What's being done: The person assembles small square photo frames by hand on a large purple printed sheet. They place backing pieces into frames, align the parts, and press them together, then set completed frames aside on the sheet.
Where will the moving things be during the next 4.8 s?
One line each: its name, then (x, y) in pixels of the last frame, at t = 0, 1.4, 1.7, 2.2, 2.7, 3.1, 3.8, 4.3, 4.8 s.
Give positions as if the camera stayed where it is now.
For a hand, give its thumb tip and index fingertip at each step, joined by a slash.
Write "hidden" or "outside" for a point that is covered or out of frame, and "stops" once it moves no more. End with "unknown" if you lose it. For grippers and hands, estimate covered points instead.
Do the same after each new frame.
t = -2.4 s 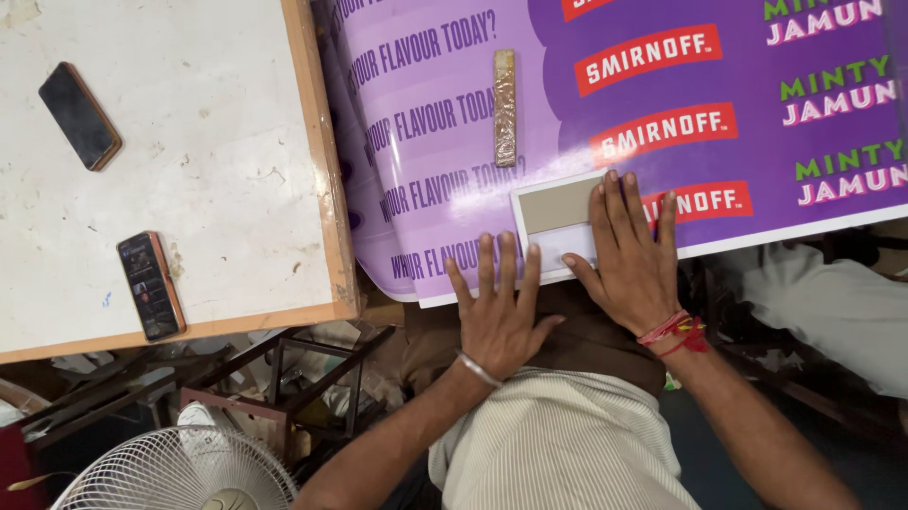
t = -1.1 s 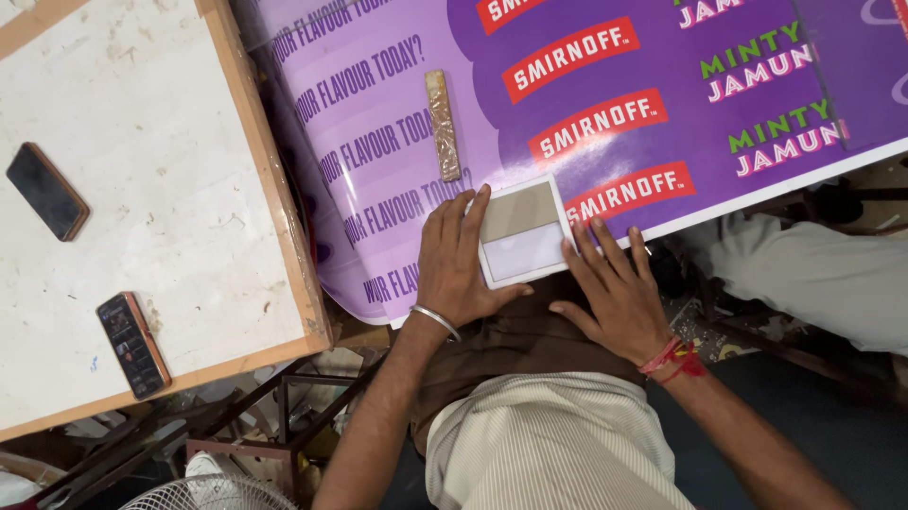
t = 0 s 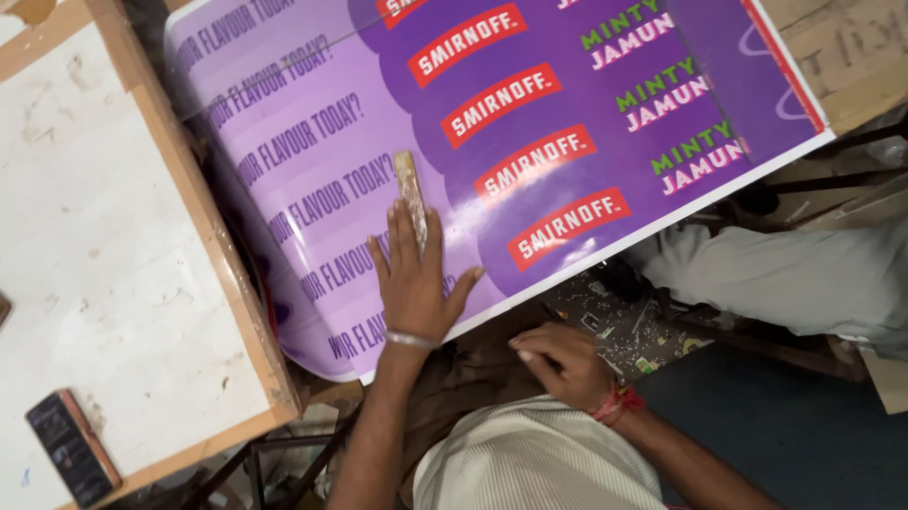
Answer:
white square photo frame: hidden hidden hidden hidden (509, 130) (509, 130) (503, 272) (516, 263) (511, 263)
left hand: (481, 267)/(426, 209) (484, 267)/(439, 209) (482, 266)/(439, 208) (483, 265)/(438, 206) (483, 263)/(437, 205) (467, 244)/(436, 206) (408, 232)/(382, 196) (469, 290)/(406, 236) (539, 292)/(477, 227)
right hand: (522, 349)/(520, 343) (491, 303)/(471, 272) (490, 301)/(472, 270) (490, 301)/(472, 270) (490, 299)/(472, 268) (543, 195)/(562, 140) (530, 304)/(489, 287) (564, 281)/(593, 199) (526, 301)/(542, 228)

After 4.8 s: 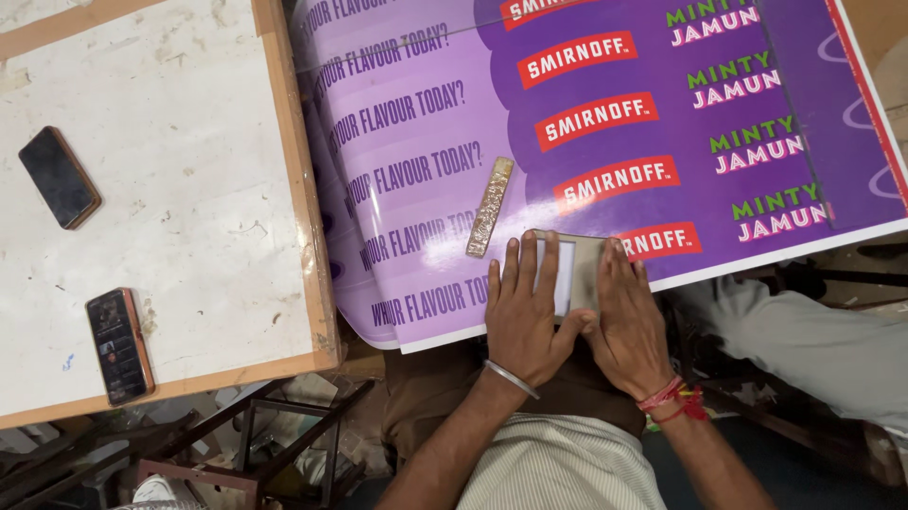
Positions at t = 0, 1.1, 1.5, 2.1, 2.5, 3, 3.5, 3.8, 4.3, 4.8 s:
white square photo frame: (572, 276) (588, 291) (587, 291) (584, 291) (581, 285) (577, 291) (573, 278) (574, 297) (571, 290) (563, 286)
left hand: (596, 309)/(547, 235) (606, 369)/(528, 264) (530, 287)/(520, 275) (547, 302)/(540, 295) (543, 297)/(530, 290) (539, 300)/(552, 236) (524, 241)/(531, 241) (537, 309)/(527, 267) (583, 322)/(524, 233) (616, 365)/(583, 251)
right hand: (577, 317)/(610, 250) (575, 340)/(632, 263) (656, 291)/(669, 269) (617, 306)/(632, 289) (615, 315)/(637, 289) (610, 289)/(612, 235) (637, 239)/(637, 210) (592, 315)/(630, 266) (589, 285)/(632, 220) (559, 313)/(574, 232)

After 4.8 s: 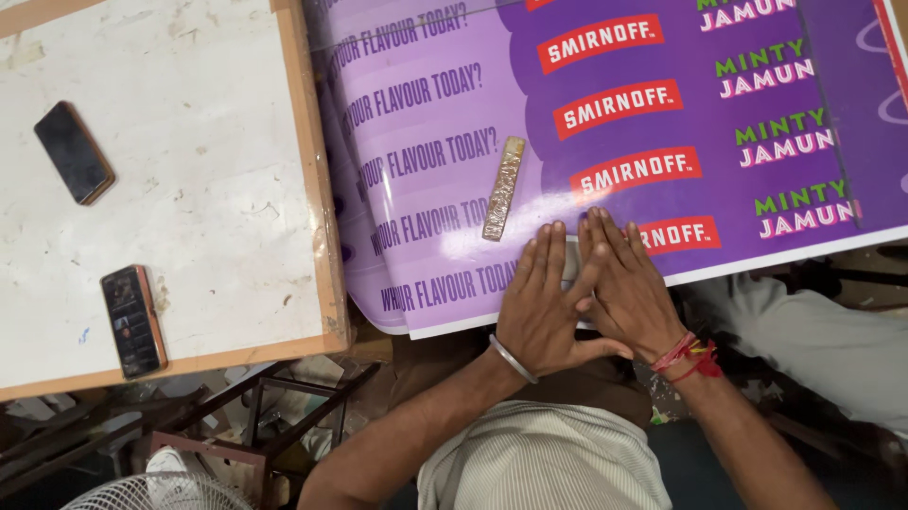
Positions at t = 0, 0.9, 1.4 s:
left hand: (627, 358)/(598, 241) (600, 362)/(559, 262) (531, 294)/(518, 300)
right hand: (571, 304)/(589, 222) (554, 325)/(592, 244) (594, 287)/(618, 233)

